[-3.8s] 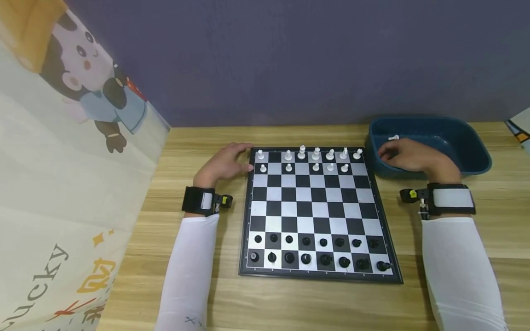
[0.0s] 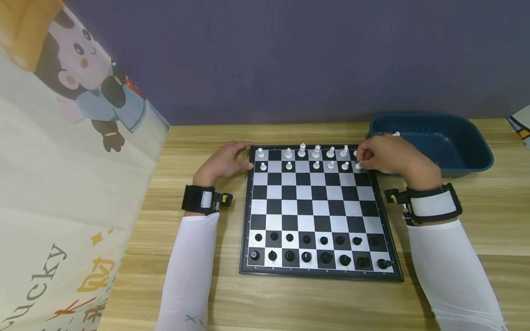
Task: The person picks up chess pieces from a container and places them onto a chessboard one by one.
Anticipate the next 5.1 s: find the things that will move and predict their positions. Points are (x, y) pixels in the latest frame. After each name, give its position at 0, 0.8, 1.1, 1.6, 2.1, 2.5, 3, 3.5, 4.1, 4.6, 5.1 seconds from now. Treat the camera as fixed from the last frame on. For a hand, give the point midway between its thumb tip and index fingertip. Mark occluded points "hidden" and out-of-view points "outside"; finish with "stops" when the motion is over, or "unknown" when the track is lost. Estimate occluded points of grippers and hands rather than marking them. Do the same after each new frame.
white chess knight: hidden hidden hidden hidden hidden hidden (389, 153) (388, 150) (384, 145) (381, 138) (376, 131)
right hand: (364, 163) (393, 150) (389, 157) (388, 156) (386, 153) (387, 150) (392, 143) (394, 141) (392, 136) (390, 130) (386, 126)

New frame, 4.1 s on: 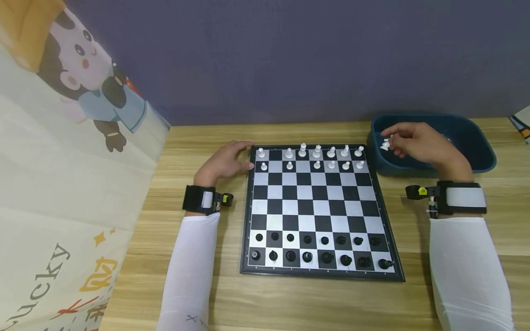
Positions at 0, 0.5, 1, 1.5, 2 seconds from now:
white chess knight: (385, 144) (382, 137) (376, 131) (355, 136) (303, 143)
right hand: (393, 136) (391, 130) (387, 125) (361, 131) (311, 142)

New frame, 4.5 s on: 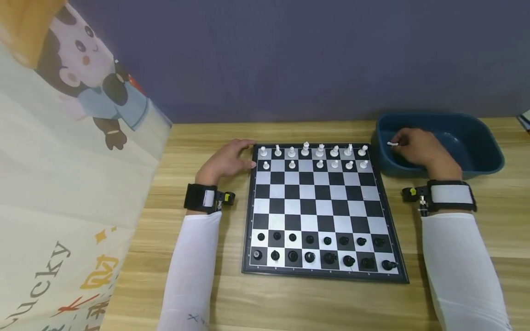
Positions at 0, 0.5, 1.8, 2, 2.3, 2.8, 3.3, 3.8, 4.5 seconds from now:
white chess pawn: (393, 143) (389, 145) (389, 135) (389, 134) (389, 123) (370, 123) (347, 134) (327, 147) (320, 154)
right hand: (398, 142) (395, 143) (394, 131) (397, 126) (398, 120) (379, 122) (355, 131) (335, 143) (324, 153)

